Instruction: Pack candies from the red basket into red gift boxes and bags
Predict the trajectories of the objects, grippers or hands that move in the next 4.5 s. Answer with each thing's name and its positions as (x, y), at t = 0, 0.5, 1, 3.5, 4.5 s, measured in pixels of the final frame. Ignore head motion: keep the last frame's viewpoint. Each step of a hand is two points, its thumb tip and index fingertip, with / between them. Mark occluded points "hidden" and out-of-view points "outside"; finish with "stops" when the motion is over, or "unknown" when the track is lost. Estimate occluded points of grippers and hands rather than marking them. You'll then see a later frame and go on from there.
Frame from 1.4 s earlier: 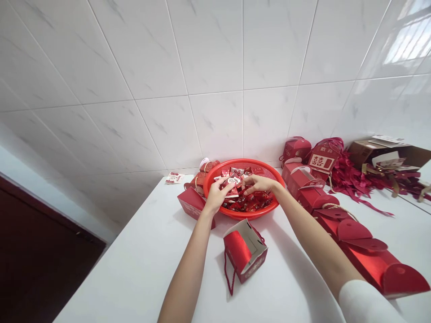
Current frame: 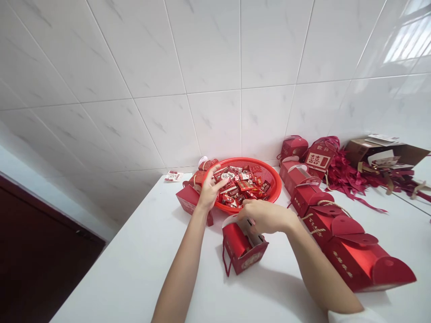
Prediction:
red cube gift box with cord handles: (244, 246) (254, 245) (250, 245) (262, 239) (256, 242)
bunch of red and white candy packets: (224, 179) (261, 231) (246, 229) (253, 240) hidden
red candy packet with pale dots: hidden hidden hidden (261, 183) (258, 218)
left hand: (229, 179)/(222, 164) (262, 237)/(264, 227) (255, 228)/(249, 229) (257, 255)/(256, 238) (245, 243)/(243, 233)
right hand: (255, 230)/(241, 228) (265, 220)/(251, 220) (272, 207)/(258, 202) (268, 187)/(259, 186) (269, 219)/(255, 211)

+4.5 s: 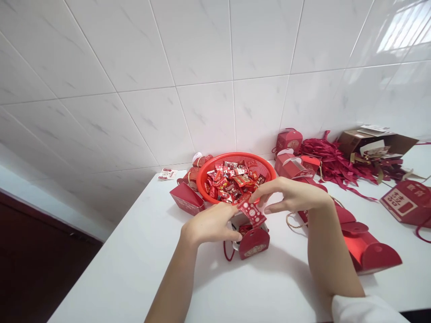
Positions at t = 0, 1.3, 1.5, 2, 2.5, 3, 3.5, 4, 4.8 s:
red cube gift box with cord handles: (251, 236) (248, 237) (249, 239) (253, 238) (252, 237) (250, 237) (239, 235) (239, 243) (251, 240)
right hand: (263, 213)/(249, 206) (259, 229)/(254, 224) (266, 224)/(255, 219) (257, 225)/(251, 199) (262, 219)/(258, 213) (263, 219)/(263, 217) (258, 238)/(258, 229) (258, 220)/(256, 213) (254, 213)/(259, 201)

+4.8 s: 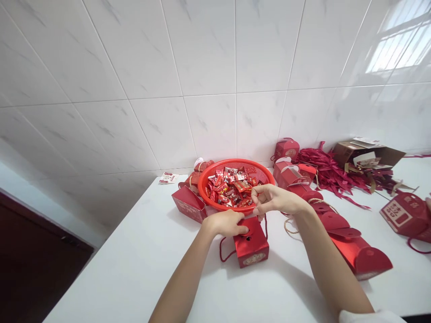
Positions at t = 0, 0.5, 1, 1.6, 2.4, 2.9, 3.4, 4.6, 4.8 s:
red cube gift box with cord handles: (251, 242) (259, 236) (260, 228) (352, 175) (331, 183) (322, 186) stops
red paper gift bag with gold characters: (189, 204) (189, 204) (189, 204) (189, 204) (189, 204) (193, 208) (196, 220) (217, 230) (217, 229)
left hand: (247, 232)/(240, 232) (255, 211)/(257, 195) (263, 214)/(266, 184) (193, 174)/(190, 165) (176, 185)/(177, 181) (191, 198)/(191, 187) (190, 210)/(200, 196) (221, 205)/(219, 208) (221, 205)/(219, 210)
right hand: (255, 215)/(259, 205) (258, 210)/(266, 205) (266, 196)/(273, 197) (353, 145)/(357, 143) unknown

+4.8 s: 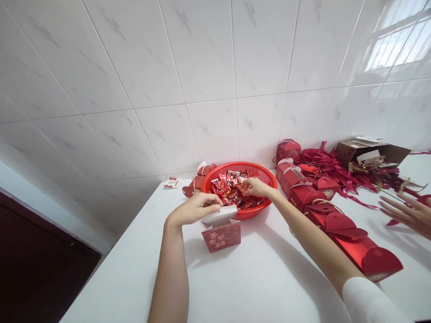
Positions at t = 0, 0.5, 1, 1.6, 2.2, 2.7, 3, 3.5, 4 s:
red paper gift bag with gold characters: (222, 231) (233, 233) stops
left hand: (225, 208)/(223, 213) (229, 191)/(232, 196) (235, 212)/(240, 209) (235, 202)/(236, 192) (227, 195)/(228, 196) (234, 211)/(235, 205) (235, 212)/(238, 204) (236, 199)/(239, 194) (236, 194)/(242, 186)
right hand: (244, 195)/(241, 193) (242, 204)/(236, 197) (243, 199)/(242, 198) (244, 210)/(235, 203) (250, 210)/(234, 204) (240, 193)/(236, 183) (240, 181)/(239, 174) stops

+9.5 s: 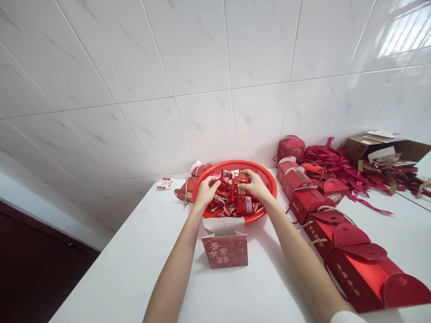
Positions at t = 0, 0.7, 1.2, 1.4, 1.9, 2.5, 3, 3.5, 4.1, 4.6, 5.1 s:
left hand: (219, 181)/(220, 181) (227, 181)/(225, 183) (223, 185)/(225, 180) (227, 189)/(228, 180) (232, 190)/(232, 183) (234, 188)/(233, 190) (231, 185)/(231, 187) (232, 186)/(218, 196) (232, 184)/(225, 195) (233, 187)/(231, 192) (228, 184)/(229, 182)
right hand: (238, 186)/(238, 175) (238, 186)/(238, 175) (237, 188)/(234, 175) (235, 188)/(233, 178) (233, 182)/(237, 182) (234, 180)/(238, 183) (235, 179)/(239, 183) (233, 182)/(238, 187) (234, 180)/(239, 185) (236, 176)/(241, 181) (237, 174)/(242, 180)

